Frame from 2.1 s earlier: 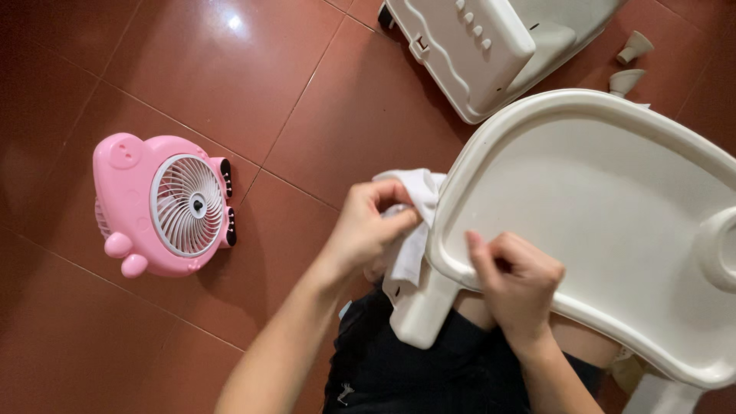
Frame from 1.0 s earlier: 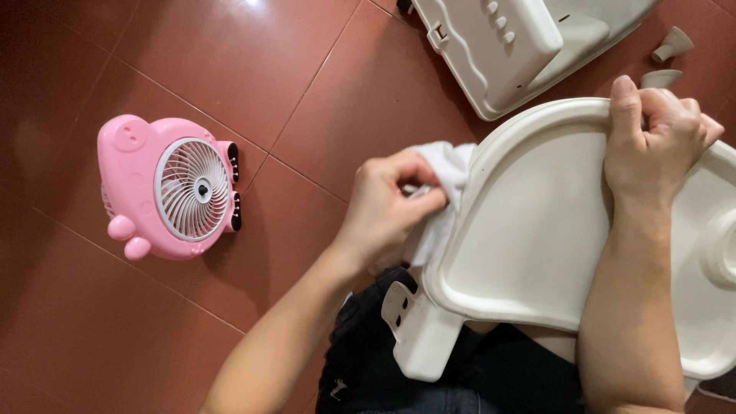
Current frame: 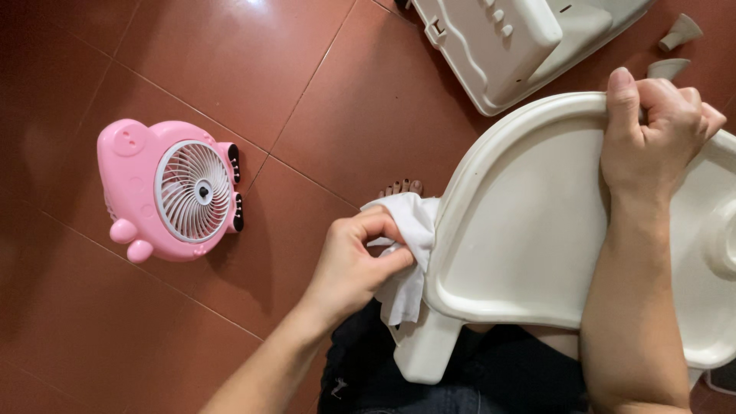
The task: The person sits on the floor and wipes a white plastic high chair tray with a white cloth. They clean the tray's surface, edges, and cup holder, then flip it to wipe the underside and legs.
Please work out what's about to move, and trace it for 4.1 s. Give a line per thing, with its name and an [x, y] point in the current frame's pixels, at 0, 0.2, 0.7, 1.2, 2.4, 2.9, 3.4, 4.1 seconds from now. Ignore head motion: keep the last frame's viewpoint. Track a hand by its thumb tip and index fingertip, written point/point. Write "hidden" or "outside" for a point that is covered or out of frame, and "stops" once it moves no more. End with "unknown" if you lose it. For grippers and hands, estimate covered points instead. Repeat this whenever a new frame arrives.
white plastic high chair tray: [587, 221] [589, 224] [584, 226] [592, 218] [647, 253] [633, 257] [652, 284] [678, 292]
white cloth: [411, 241] [422, 219] [459, 155] [412, 237] [590, 125] [623, 126] [638, 171] outside
left hand: [413, 254]/[407, 253] [420, 228]/[418, 226] [455, 157]/[448, 160] [416, 254]/[408, 254] [601, 103]/[603, 99] [613, 123]/[607, 115] [624, 178]/[631, 171] outside
right hand: [622, 102]/[611, 121] [621, 103]/[611, 124] [618, 103]/[610, 127] [643, 80]/[610, 116] outside/[689, 121] outside outside outside

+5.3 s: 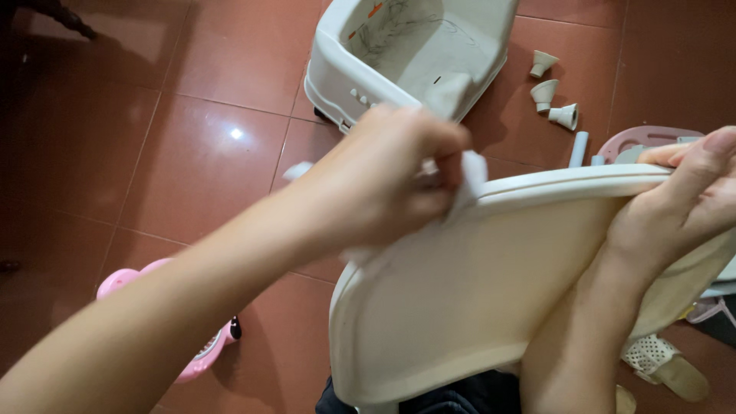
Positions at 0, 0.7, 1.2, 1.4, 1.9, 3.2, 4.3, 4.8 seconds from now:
white plastic high chair tray: [523, 276] [501, 276] [519, 252] [516, 286] outside outside outside [661, 397]
white cloth: [462, 186] [337, 299] [332, 330] [326, 299] [319, 281] [629, 253] [658, 278] [558, 244]
left hand: [440, 193]/[443, 182] [337, 318]/[336, 310] [337, 344]/[335, 341] [326, 321]/[323, 318] [318, 284]/[311, 275] [589, 287]/[602, 281] [610, 305]/[613, 296] [524, 276]/[532, 262]
right hand: [720, 155]/[657, 191] [658, 124]/[622, 131] [662, 130]/[636, 140] [717, 142]/[675, 157] outside/[709, 222] outside outside/[698, 299] outside/[661, 321]

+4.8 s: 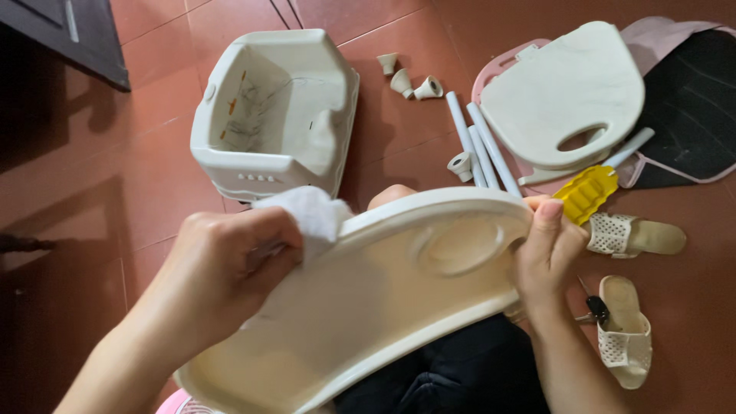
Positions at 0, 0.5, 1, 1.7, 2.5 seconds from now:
white plastic high chair tray: [351, 299] [374, 302] [409, 296] [373, 318] [346, 265]
white cloth: [308, 219] [321, 175] [400, 146] [430, 208] [606, 243]
left hand: [294, 258]/[293, 244] [454, 191]/[457, 192] [527, 205]/[541, 178] [328, 258]/[367, 243] [370, 219]/[318, 178]
right hand: [553, 202]/[514, 210] [561, 217]/[507, 211] [592, 236]/[589, 181] [637, 125]/[590, 97] [650, 231]/[648, 231]

